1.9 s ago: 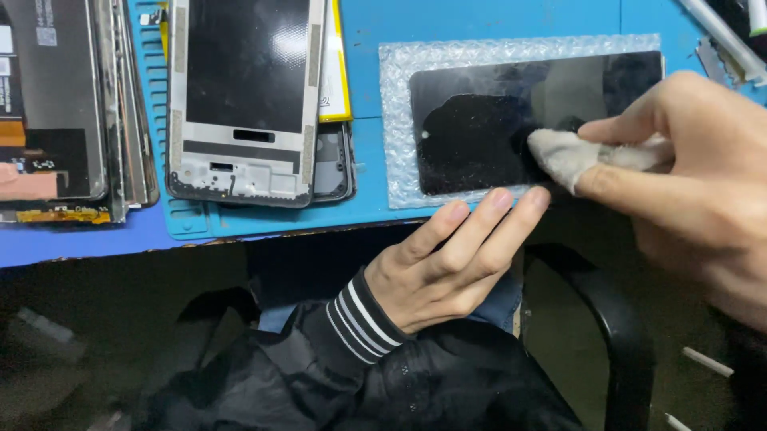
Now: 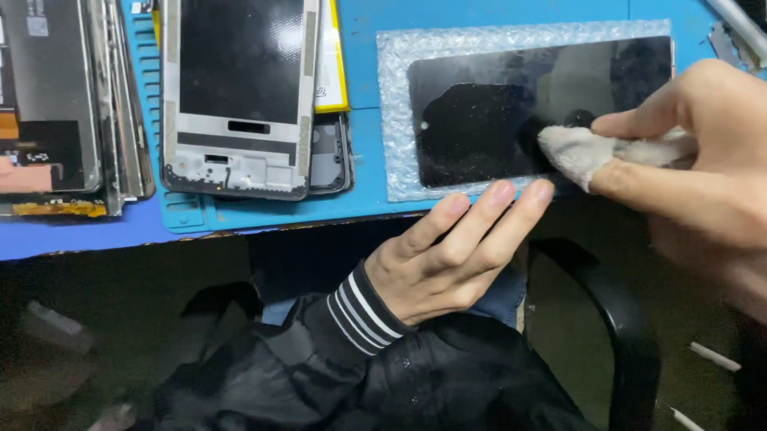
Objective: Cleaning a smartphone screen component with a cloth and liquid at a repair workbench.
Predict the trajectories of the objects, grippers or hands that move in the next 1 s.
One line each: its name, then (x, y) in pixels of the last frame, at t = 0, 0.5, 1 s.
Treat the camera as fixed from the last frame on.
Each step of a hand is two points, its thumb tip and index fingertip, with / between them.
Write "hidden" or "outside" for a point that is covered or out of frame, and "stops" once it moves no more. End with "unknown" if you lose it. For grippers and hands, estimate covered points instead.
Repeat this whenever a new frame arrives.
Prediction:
white cleaning cloth: (590, 154) (558, 158) (600, 150)
left hand: (502, 205)/(543, 188) (504, 213)/(540, 187) (507, 215)/(522, 203)
right hand: (605, 167)/(564, 159) (575, 178)/(615, 152) (630, 175)/(610, 139)

